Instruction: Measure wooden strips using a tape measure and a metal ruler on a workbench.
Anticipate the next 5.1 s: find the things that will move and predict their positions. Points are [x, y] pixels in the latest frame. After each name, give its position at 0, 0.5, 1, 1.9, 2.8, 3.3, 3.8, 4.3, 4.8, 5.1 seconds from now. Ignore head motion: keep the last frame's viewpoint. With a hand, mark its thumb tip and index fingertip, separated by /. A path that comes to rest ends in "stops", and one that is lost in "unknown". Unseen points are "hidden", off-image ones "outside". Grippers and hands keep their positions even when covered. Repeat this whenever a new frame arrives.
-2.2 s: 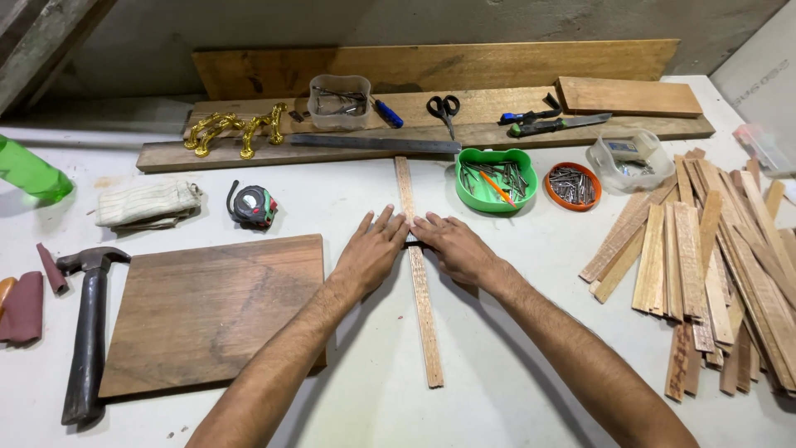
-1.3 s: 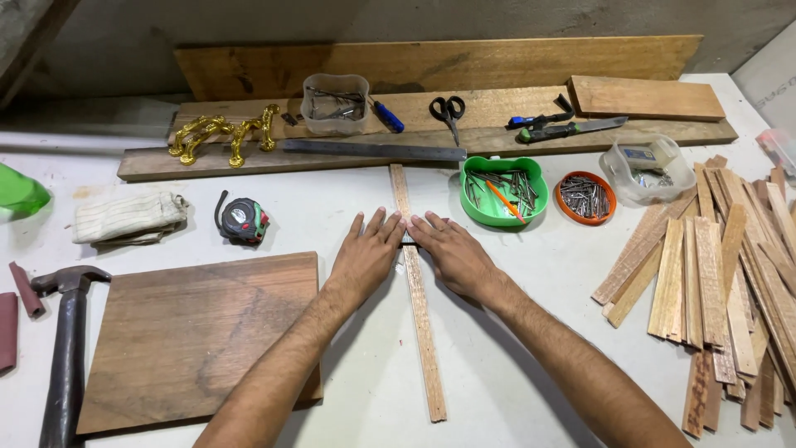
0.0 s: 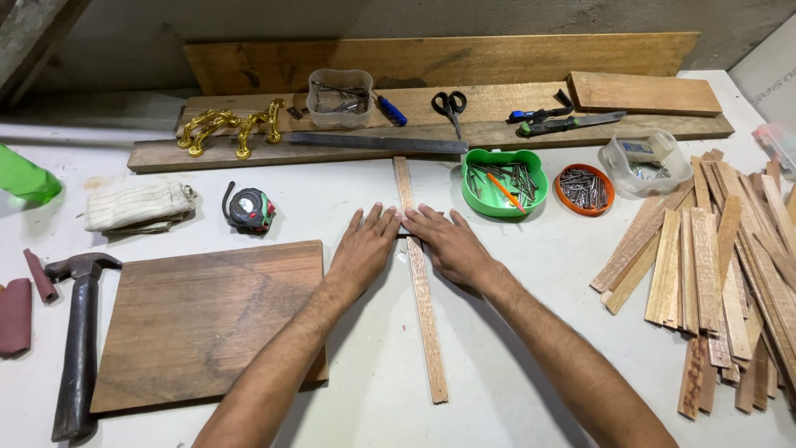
folded sandpaper piece: [404, 230] [418, 304] [413, 258] [424, 310] [415, 248] [421, 293] [403, 206] [419, 158] [408, 209] [321, 260]
left hand: [381, 237]/[396, 215] [392, 314]/[409, 286] [392, 268]/[406, 242] [397, 324]/[417, 293] [391, 255]/[406, 234] [394, 306]/[410, 279] [385, 214]/[396, 198] [393, 153]/[400, 146] [377, 199]/[375, 198] [299, 246]/[290, 255]
right hand: [431, 241]/[404, 220] [453, 318]/[418, 294] [446, 276]/[413, 246] [470, 321]/[425, 300] [451, 266]/[415, 240] [459, 302]/[422, 283] [433, 219]/[404, 196] [436, 156]/[426, 141] [433, 182]/[422, 193] [329, 222]/[326, 223]

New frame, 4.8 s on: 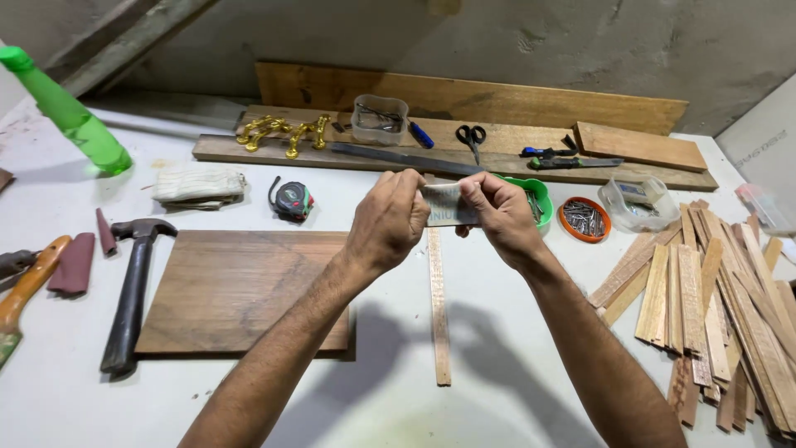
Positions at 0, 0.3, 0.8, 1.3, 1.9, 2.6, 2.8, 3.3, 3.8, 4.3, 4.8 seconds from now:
thin wooden strip: [437, 271] [437, 271] [437, 271] [437, 271] [437, 271] [437, 271] [437, 271] [432, 269] [439, 260] [393, 258] [319, 257]
folded sandpaper piece: [445, 204] [373, 232] [165, 279] [57, 300] [55, 304] [54, 320] stops
left hand: [422, 193]/[419, 192] [361, 215]/[351, 224] [149, 258]/[133, 280] [34, 303]/[34, 311] [25, 301]/outside [257, 225]/[233, 204] [332, 220]/[313, 200] [403, 238]/[392, 217] [399, 240]/[397, 213] [295, 251]/[310, 236] [235, 262]/[234, 250]
right hand: [467, 186]/[456, 196] [381, 205]/[376, 209] [176, 244]/[176, 251] [76, 278]/[86, 278] [103, 278]/[115, 262] [315, 218]/[324, 213] [381, 221]/[391, 218] [426, 251]/[440, 244] [426, 259]/[441, 234] [377, 263]/[377, 238] [308, 262]/[305, 241]

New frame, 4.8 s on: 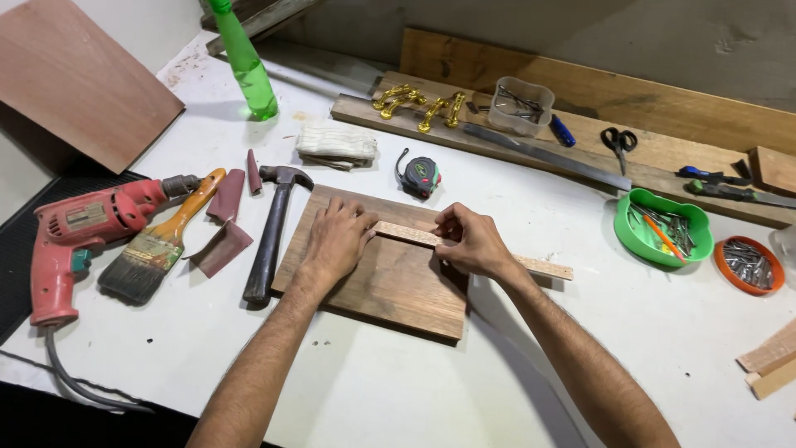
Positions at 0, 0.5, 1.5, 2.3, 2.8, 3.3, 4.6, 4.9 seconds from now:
thin wooden strip: [454, 246] [437, 246] [522, 260] stops
black and green tape measure: [420, 175] [420, 175] [420, 175] [428, 181] [482, 193] [536, 249] [381, 207] [290, 167]
dark rectangular wooden board: [376, 264] [385, 267] [472, 287] stops
left hand: [374, 232]/[374, 221] [365, 236]/[357, 218] [457, 255]/[438, 236] [438, 206]/[423, 158] [483, 221]/[485, 169] [529, 261]/[535, 231] [356, 219]/[343, 203] [264, 179]/[257, 153]
right hand: [439, 247]/[440, 226] [421, 252]/[425, 234] [521, 277]/[525, 257] [454, 202]/[460, 183] [526, 172]/[510, 144] [530, 270]/[527, 200] [376, 240]/[381, 184] [287, 198]/[289, 143]

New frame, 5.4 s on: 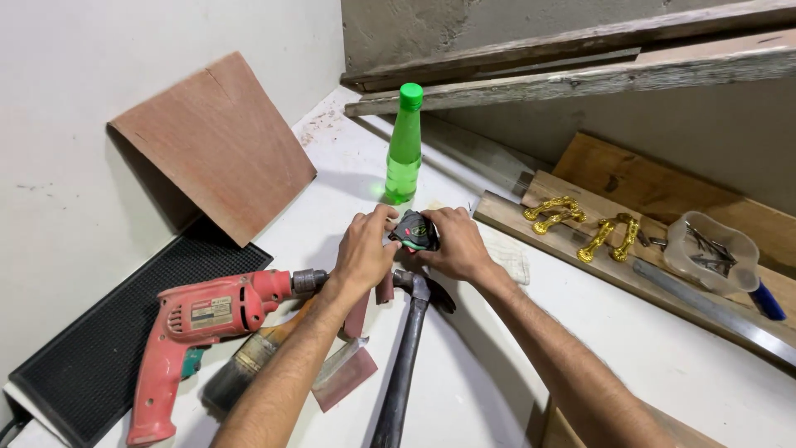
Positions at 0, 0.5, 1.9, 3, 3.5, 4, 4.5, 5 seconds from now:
metal ruler: [719, 314] [719, 314] [737, 332] [734, 356] [721, 428] outside outside outside
left hand: [397, 246]/[394, 216] [419, 259]/[415, 229] [754, 379]/[775, 356] outside outside outside outside [713, 442]/[698, 424]
right hand: [419, 256]/[424, 213] [442, 280]/[450, 228] outside outside outside outside outside outside

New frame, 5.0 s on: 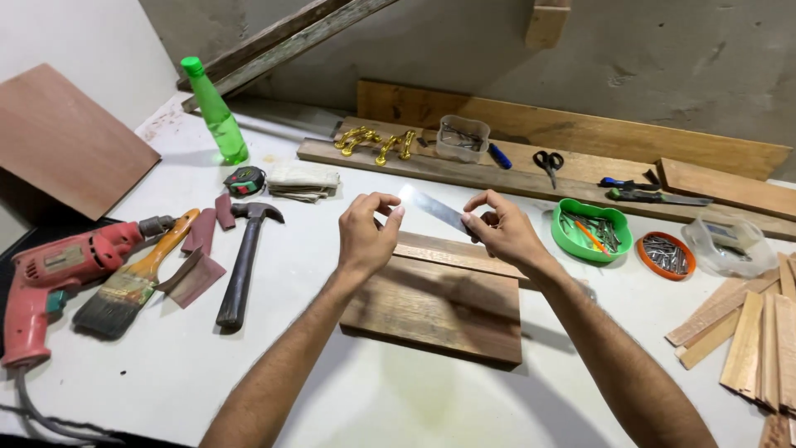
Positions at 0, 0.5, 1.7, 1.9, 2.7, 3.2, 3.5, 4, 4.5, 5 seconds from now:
thin wooden strip: [463, 260] [462, 260] [464, 261] [464, 261] [466, 262] [406, 253] [414, 258] stops
metal ruler: [479, 229] [464, 258] [444, 266] [444, 267] [445, 269] [494, 267] [497, 273] [496, 275] [496, 277] [482, 251]
left hand: [401, 208]/[397, 204] [379, 258]/[361, 236] [380, 256]/[364, 249] [379, 257]/[363, 251] [379, 256]/[362, 248] [425, 270]/[411, 251] [429, 274]/[417, 255] [429, 274]/[416, 255] [428, 275]/[416, 257] [413, 249]/[401, 230]
right hand: [465, 217]/[468, 212] [429, 264]/[433, 249] [488, 269]/[490, 269] [487, 271]/[490, 271] [487, 272]/[488, 271] [546, 265]/[546, 268] [544, 287]/[545, 274] [540, 293]/[542, 278] [540, 294]/[541, 281] [538, 272]/[538, 254]

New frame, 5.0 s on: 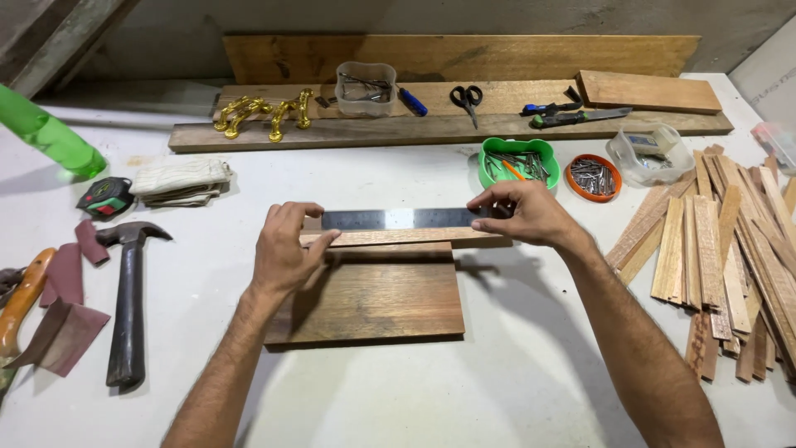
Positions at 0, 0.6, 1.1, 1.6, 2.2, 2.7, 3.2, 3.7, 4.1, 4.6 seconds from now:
thin wooden strip: [400, 235] [400, 235] [400, 235] [380, 243] [338, 253] [357, 251] stops
metal ruler: [413, 218] [352, 193] [353, 203] [357, 201] [357, 201] [356, 198] [354, 195] [359, 194] [330, 192] [344, 252]
left hand: [337, 233]/[318, 215] [267, 215]/[258, 198] [270, 228]/[263, 210] [269, 256]/[264, 240] [239, 237]/[229, 223] [272, 219]/[269, 203] [269, 215]/[269, 203] [265, 207]/[267, 197] [231, 186]/[231, 190] [215, 254]/[215, 248]
right hand: [475, 228]/[473, 208] [397, 201]/[390, 183] [399, 212]/[400, 198] [384, 253]/[378, 239] [358, 230]/[358, 218] [376, 205]/[377, 193] [372, 204]/[368, 184] [372, 202]/[373, 190] [352, 201]/[345, 185] [356, 265]/[352, 246]

